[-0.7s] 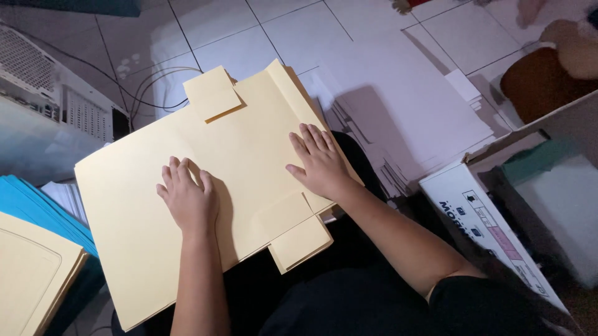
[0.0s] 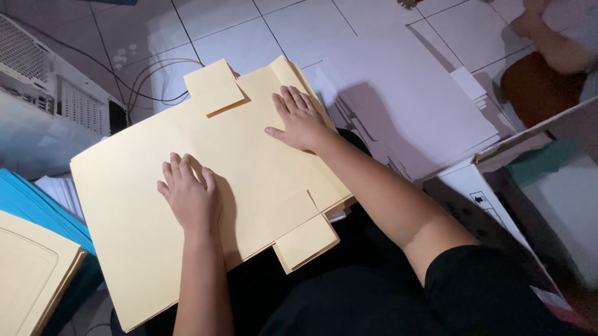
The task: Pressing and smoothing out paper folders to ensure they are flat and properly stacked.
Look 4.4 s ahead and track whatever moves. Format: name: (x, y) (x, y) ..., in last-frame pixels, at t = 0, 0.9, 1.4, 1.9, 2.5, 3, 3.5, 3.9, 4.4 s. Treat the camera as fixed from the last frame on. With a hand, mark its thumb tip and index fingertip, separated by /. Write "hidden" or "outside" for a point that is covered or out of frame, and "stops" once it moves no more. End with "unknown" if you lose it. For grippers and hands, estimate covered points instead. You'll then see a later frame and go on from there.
open cream folder with flaps: (221, 185) (221, 185) (221, 185) (221, 185) (213, 178) (217, 175) (227, 172) stops
left hand: (206, 171)/(188, 157) (201, 167)/(182, 154) (200, 169)/(184, 155) (200, 164)/(177, 152) (202, 164)/(181, 153) (207, 167)/(186, 150) (204, 166)/(183, 150) (204, 165)/(177, 153) (239, 187)/(221, 164)
right hand: (265, 129)/(275, 98) (280, 161)/(293, 125) (249, 90)/(262, 63) (265, 141)/(266, 105) (314, 250)/(283, 190) (223, 152)/(224, 117) (201, 104)/(203, 88) (241, 98)/(255, 73) (278, 144)/(288, 112)

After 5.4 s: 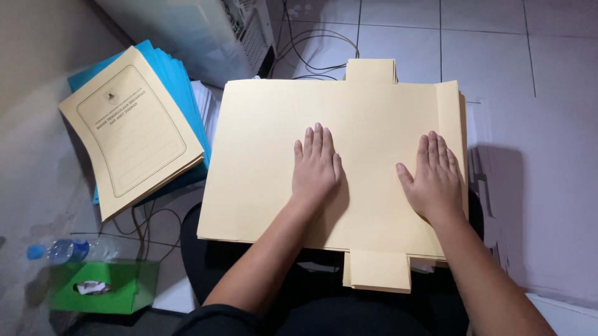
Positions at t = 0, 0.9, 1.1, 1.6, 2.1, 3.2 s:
cream folder with printed cover: (132, 131) (132, 131) (132, 131) (131, 132) (159, 138) (379, 169)
left hand: (337, 156)/(326, 131) (218, 145)/(205, 137) (215, 148)/(190, 141) (187, 141)/(188, 147) (206, 169)/(204, 154) (323, 173)/(321, 146)
right hand: (398, 166)/(423, 141) (282, 160)/(301, 129) (282, 160)/(301, 130) (283, 161)/(298, 131) (283, 160)/(297, 132) (437, 191)/(448, 161)

